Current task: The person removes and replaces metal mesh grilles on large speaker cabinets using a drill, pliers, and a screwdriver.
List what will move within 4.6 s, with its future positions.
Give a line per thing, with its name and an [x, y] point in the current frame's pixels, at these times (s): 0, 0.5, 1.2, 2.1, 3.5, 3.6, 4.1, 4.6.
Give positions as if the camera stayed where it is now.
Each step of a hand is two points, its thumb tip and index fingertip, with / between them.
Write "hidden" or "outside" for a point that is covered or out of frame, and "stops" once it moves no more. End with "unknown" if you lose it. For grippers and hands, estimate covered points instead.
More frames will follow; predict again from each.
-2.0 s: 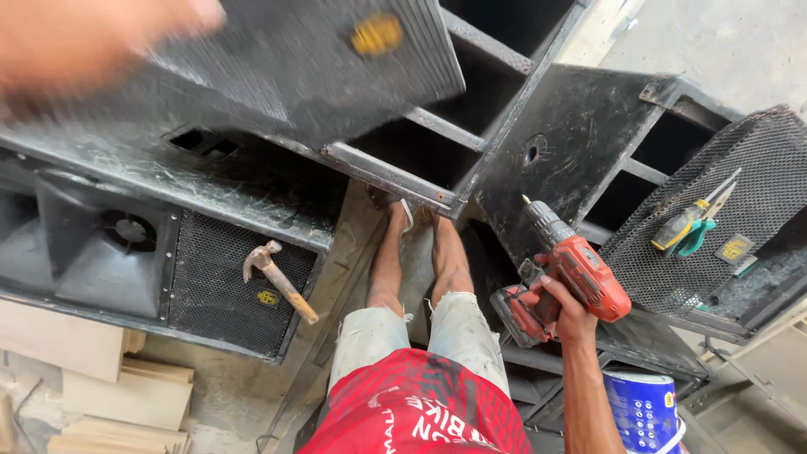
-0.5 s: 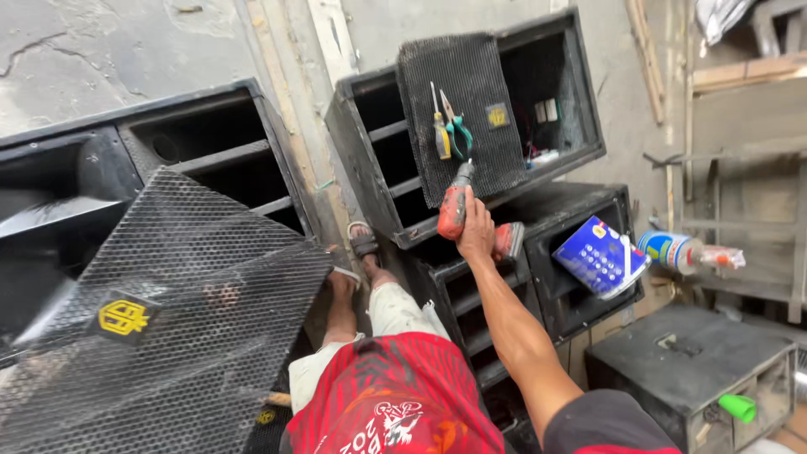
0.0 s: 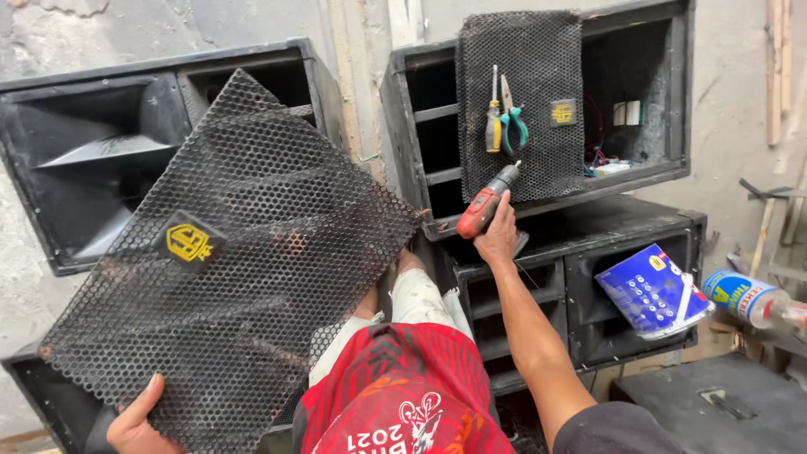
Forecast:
black metal mesh grille with yellow logo: [227, 267] [249, 268] [251, 334] [240, 309] [224, 366] [227, 365] [245, 346] [255, 350]
left hand: [155, 379]/[193, 373] [178, 382]/[229, 385] [157, 436]/[168, 401] [167, 390]/[177, 381] [160, 421]/[155, 372] [164, 424]/[152, 371] [197, 438]/[186, 423] [220, 438]/[216, 450]
right hand: [477, 235]/[509, 197] [487, 240]/[517, 201] [541, 320]/[538, 329] [480, 343]/[468, 332] [437, 301]/[458, 306] [437, 300]/[450, 304] [437, 297]/[443, 302] [435, 297]/[441, 294]

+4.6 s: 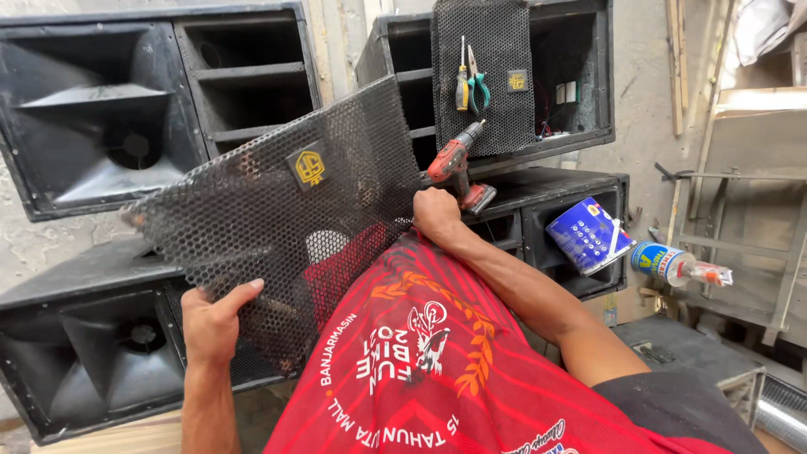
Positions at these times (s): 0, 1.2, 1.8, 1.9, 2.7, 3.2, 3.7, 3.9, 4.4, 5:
black metal mesh grille with yellow logo: [290, 221] [225, 221] [350, 155] [371, 164] [508, 108] [508, 106] [508, 106] [481, 101] [413, 64] [341, 114]
blue and white paint bucket: [590, 236] [590, 236] [590, 236] [590, 236] [606, 238] [541, 239] [580, 252] [582, 261] [605, 262] [598, 228]
left hand: [266, 285]/[262, 294] [181, 317]/[182, 307] [293, 223]/[299, 212] [307, 218]/[313, 212] [472, 156]/[466, 180] [573, 239]/[565, 249] [497, 145]/[480, 127] [448, 107]/[424, 116] [378, 100]/[383, 115] [316, 180]/[322, 179]
right hand: [422, 218]/[427, 217] [443, 219]/[444, 221] [411, 251]/[410, 252] [466, 255]/[468, 256] [592, 260]/[594, 263] [539, 281]/[534, 278] [562, 286]/[561, 283] [566, 288]/[571, 287] [591, 282]/[593, 285] [583, 253]/[585, 249]

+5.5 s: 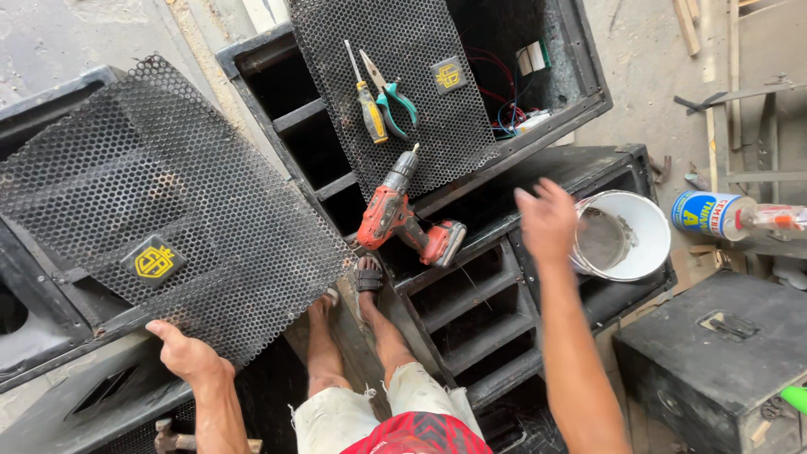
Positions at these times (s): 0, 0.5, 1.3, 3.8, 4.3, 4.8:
black metal mesh grille with yellow logo: [170, 212] [166, 220] [182, 235] [235, 205] [248, 234] [226, 236]
teal-handled pliers: [387, 93] [392, 77] [364, 105] [446, 152] [444, 169] [420, 231]
yellow-handled screwdriver: [368, 103] [373, 85] [347, 93] [447, 160] [441, 180] hidden
left hand: [154, 332]/[185, 314] [139, 340]/[171, 324] [149, 338]/[183, 323] [194, 323]/[218, 308] [209, 344]/[232, 330] [198, 347]/[223, 327]
right hand: [523, 202]/[546, 186] [398, 105]/[411, 89] [354, 124]/[381, 110] [491, 198]/[517, 179] [430, 170]/[451, 169] [402, 260]/[424, 213]

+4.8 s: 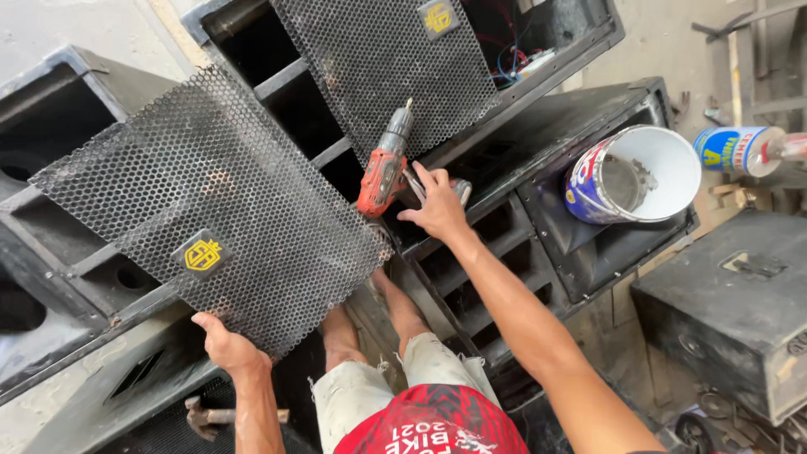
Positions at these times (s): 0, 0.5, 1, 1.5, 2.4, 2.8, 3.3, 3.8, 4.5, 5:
black metal mesh grille with yellow logo: [212, 212] [229, 187] [353, 86] [375, 33] [358, 38] stops
red cordless drill: [388, 174] [395, 164] [526, 244] [533, 297] outside outside [229, 330] [184, 243] [146, 266] [146, 266]
teal-handled pliers: [416, 189] [416, 175] [525, 315] [535, 367] hidden hidden hidden hidden [149, 199] [148, 391]
claw hammer with wooden handle: [224, 416] [224, 416] [224, 416] [224, 416] [224, 416] [220, 414] [221, 407] [83, 300] [62, 303] [182, 441]
left hand: [197, 326]/[223, 305] [207, 292]/[237, 277] [286, 185]/[305, 184] [343, 170]/[320, 165] outside outside [222, 430]/[215, 433] [81, 329]/[68, 334] [62, 317]/[58, 321] [182, 440]/[182, 451]
right hand: [401, 222]/[419, 169] [404, 210]/[415, 186] [484, 292]/[506, 267] [513, 342]/[526, 340] outside outside [255, 362]/[249, 335] [218, 252]/[203, 233] [120, 233]/[135, 222] [112, 422]/[138, 418]

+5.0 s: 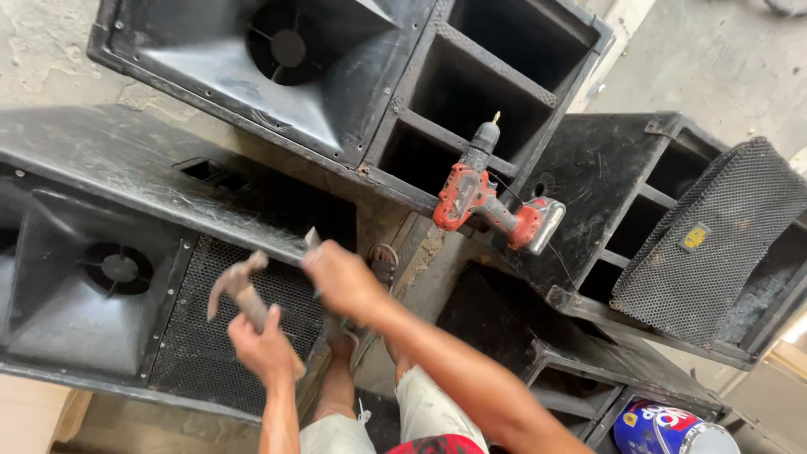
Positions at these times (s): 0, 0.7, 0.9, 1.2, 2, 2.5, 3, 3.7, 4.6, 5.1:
red cordless drill: [477, 195] [466, 194] [475, 191] [494, 202] [467, 168] [444, 161] [414, 161] [412, 145] [415, 150] [408, 143]
teal-handled pliers: [315, 250] [259, 313] stops
claw hammer with wooden handle: [252, 306] [242, 329] [243, 337] stops
left hand: [274, 313]/[252, 318] [248, 337]/[225, 340] [223, 328]/[187, 332] [382, 219]/[384, 219] [418, 112]/[409, 116] [401, 118]/[416, 117] [386, 121]/[393, 127] [403, 108]/[401, 125] [410, 120]/[408, 120] [413, 129]/[419, 122]
right hand: [311, 260]/[320, 276] [464, 249]/[474, 204] [474, 225]/[502, 168] [485, 237]/[500, 173] [436, 196]/[446, 193] [402, 155]/[421, 118] [364, 122]/[407, 83] [378, 126]/[411, 82] [387, 127]/[420, 90] [387, 119]/[421, 85]

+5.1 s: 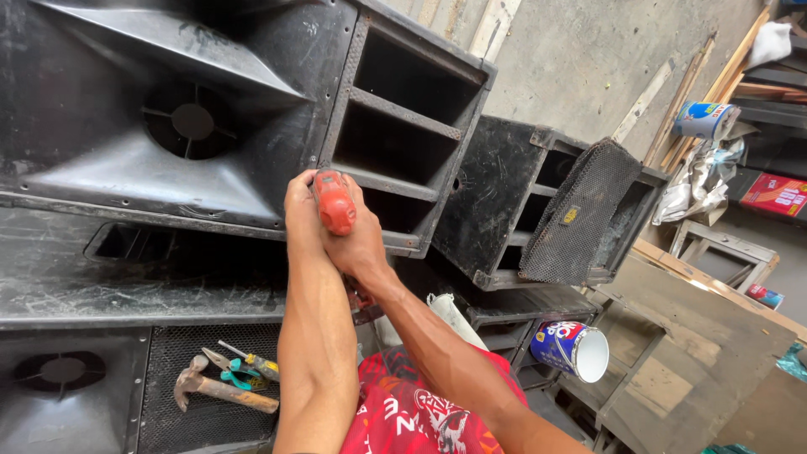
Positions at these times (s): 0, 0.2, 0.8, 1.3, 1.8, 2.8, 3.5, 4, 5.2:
red cordless drill: [334, 206] [339, 208] [378, 209] [366, 172] [360, 190] [310, 199] [340, 173] [308, 184] [327, 207]
left hand: [334, 185]/[338, 177] [321, 177]/[316, 179] [315, 211]/[309, 201] [270, 237]/[272, 230] [343, 272]/[287, 244] [362, 213]/[347, 189] [364, 201]/[341, 189] [349, 218]/[331, 206] [308, 185]/[308, 183]
right hand: [321, 231]/[342, 181] [332, 235]/[341, 188] [354, 232]/[369, 235] [350, 202]/[356, 178] [361, 221]/[364, 198] [301, 209]/[329, 213] [383, 201]/[400, 204] [348, 217]/[366, 223] [326, 234]/[333, 239]

